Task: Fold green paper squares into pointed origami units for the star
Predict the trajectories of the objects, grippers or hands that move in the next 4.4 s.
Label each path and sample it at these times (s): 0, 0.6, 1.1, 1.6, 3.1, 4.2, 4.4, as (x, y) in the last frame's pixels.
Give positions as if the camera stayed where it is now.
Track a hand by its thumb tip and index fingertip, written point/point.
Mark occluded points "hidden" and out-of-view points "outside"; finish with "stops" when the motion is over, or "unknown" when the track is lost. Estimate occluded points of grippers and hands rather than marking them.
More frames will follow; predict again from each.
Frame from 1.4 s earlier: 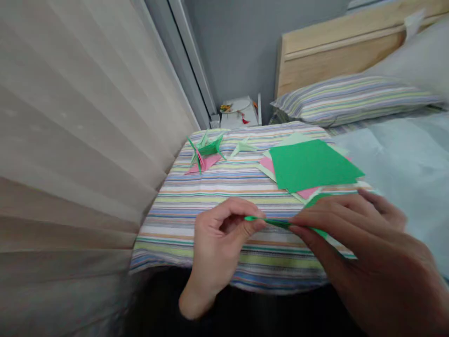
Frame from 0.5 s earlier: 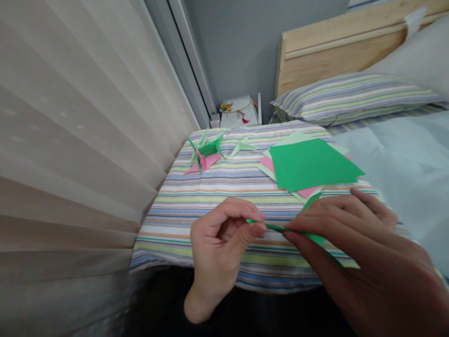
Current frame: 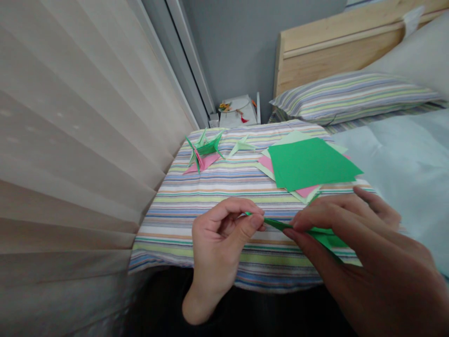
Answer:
partly folded green origami paper: (320, 238) (322, 234) (321, 235) (305, 288) (282, 295) stops
left hand: (259, 216)/(259, 215) (257, 218)/(262, 218) (260, 219)/(263, 215) (263, 220)/(262, 216) (268, 211)/(255, 205) (259, 204)/(254, 212) (246, 196)/(248, 203)
right hand: (301, 224)/(295, 234) (307, 222)/(297, 226) (304, 224)/(297, 231) (292, 242)/(295, 254) (265, 233)/(273, 254) (267, 239)/(267, 256) (268, 236)/(271, 253)

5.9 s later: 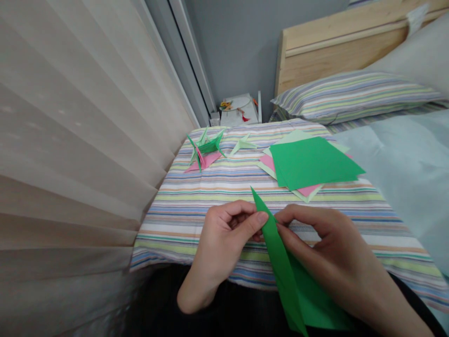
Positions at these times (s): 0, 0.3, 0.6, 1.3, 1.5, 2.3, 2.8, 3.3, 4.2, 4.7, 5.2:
partly folded green origami paper: (293, 281) (293, 281) (292, 284) (276, 286) (274, 288) (267, 295) (270, 296) (273, 297) (276, 297) (273, 294) (276, 298)
left hand: (280, 217)/(268, 226) (279, 219)/(264, 226) (275, 219)/(261, 225) (266, 211)/(262, 230) (264, 213)/(262, 231) (263, 208)/(261, 222) (267, 211)/(266, 219) (265, 210)/(264, 225) (275, 214)/(268, 222) (278, 219)/(267, 224) (292, 234)/(281, 244)
right hand: (274, 225)/(274, 245) (274, 226)/(270, 245) (273, 215)/(272, 243) (273, 233)/(271, 252) (274, 237)/(272, 256) (272, 241)/(274, 265) (271, 233)/(269, 253) (270, 238)/(268, 261) (271, 231)/(269, 248) (268, 230)/(270, 249) (276, 222)/(286, 245)

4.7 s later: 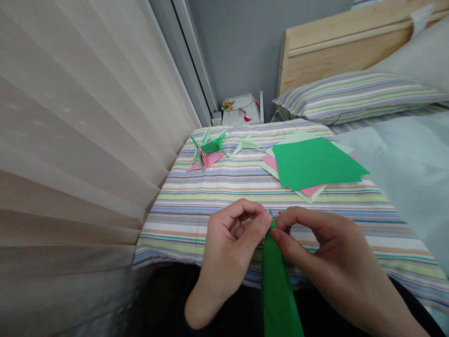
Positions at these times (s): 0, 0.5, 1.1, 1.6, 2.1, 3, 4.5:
partly folded green origami paper: (279, 294) (281, 298) (277, 294) (274, 287) (272, 288) (272, 264) (280, 269)
left hand: (283, 219)/(271, 223) (297, 234)/(285, 244) (306, 241)/(289, 239) (300, 233)/(282, 232) (300, 231)/(279, 241) (277, 214)/(264, 225) (269, 206)/(279, 222)
right hand: (273, 229)/(274, 249) (281, 222)/(290, 244) (286, 213)/(294, 228) (288, 209)/(293, 224) (278, 217)/(289, 229) (274, 223)/(281, 230) (272, 227)/(280, 239)

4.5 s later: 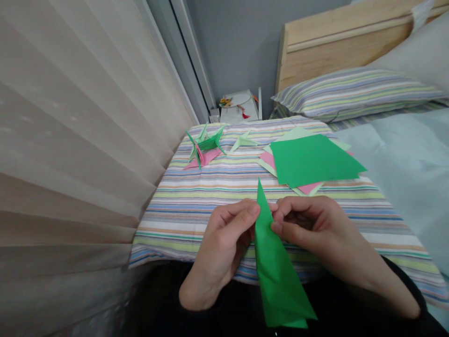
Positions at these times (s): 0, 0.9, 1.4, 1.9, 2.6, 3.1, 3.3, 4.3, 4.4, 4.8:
partly folded green origami paper: (276, 267) (274, 263) (257, 307) (265, 311) (273, 198) (282, 200) (282, 201) (307, 188) (321, 191) (262, 169)
left hand: (265, 204)/(275, 219) (262, 207)/(271, 216) (250, 222)/(245, 238) (267, 259)/(252, 257) (252, 207)/(243, 213) (266, 207)/(258, 199) (270, 214)/(264, 196) (259, 208)/(248, 213) (268, 213)/(257, 221) (284, 225)/(273, 227)
right hand: (268, 225)/(276, 236) (261, 217)/(266, 231) (253, 237)/(260, 260) (266, 244)/(275, 274) (281, 232)/(293, 209) (284, 205)/(289, 210) (283, 205)/(290, 210) (255, 221)/(266, 222) (263, 215)/(274, 229) (263, 221)/(274, 226)

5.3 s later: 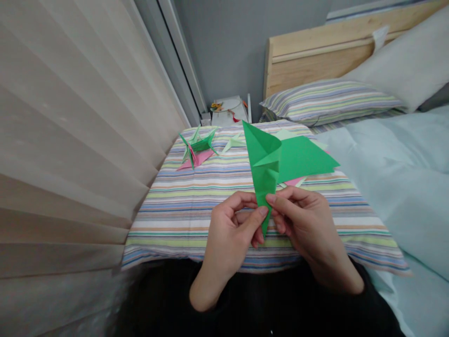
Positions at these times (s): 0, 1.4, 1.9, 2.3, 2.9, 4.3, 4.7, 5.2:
partly folded green origami paper: (264, 168) (279, 162) (291, 161) (295, 163) (278, 157) (270, 156) stops
left hand: (276, 206)/(265, 208) (258, 200)/(257, 191) (256, 200)/(256, 194) (263, 204)/(262, 193) (267, 202)/(262, 203) (265, 201)/(263, 208) (266, 203)/(262, 209) (269, 202)/(266, 212)
right hand: (261, 198)/(271, 208) (262, 194)/(270, 208) (258, 197)/(265, 209) (261, 195)/(271, 212) (260, 197)/(267, 208) (263, 195)/(269, 199) stops

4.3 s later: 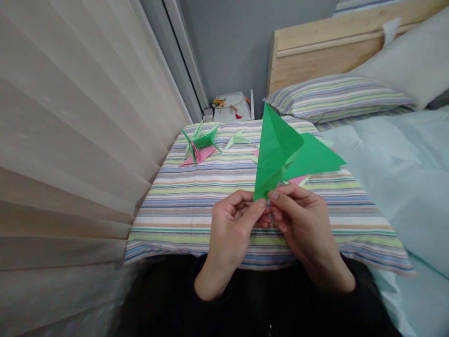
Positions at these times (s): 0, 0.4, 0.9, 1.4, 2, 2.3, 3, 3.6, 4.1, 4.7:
partly folded green origami paper: (275, 153) (276, 155) (278, 153) (322, 147) (324, 174) (319, 194) (328, 204) (329, 204) (337, 200) (318, 175)
left hand: (269, 198)/(266, 206) (270, 200)/(266, 207) (273, 199)/(269, 210) (268, 201)/(265, 208) (264, 203)/(266, 200) (268, 202)/(262, 205) (269, 205)/(264, 206) (261, 209)/(260, 209) (267, 203)/(264, 208) (260, 198)/(252, 209)
right hand: (267, 192)/(273, 197) (271, 191)/(276, 197) (270, 190)/(274, 196) (302, 176)/(307, 185) (272, 190)/(274, 193) (269, 196)/(266, 197) (273, 197)/(276, 200) (271, 198)/(274, 201) (269, 197)/(274, 209) (273, 190)/(280, 203)

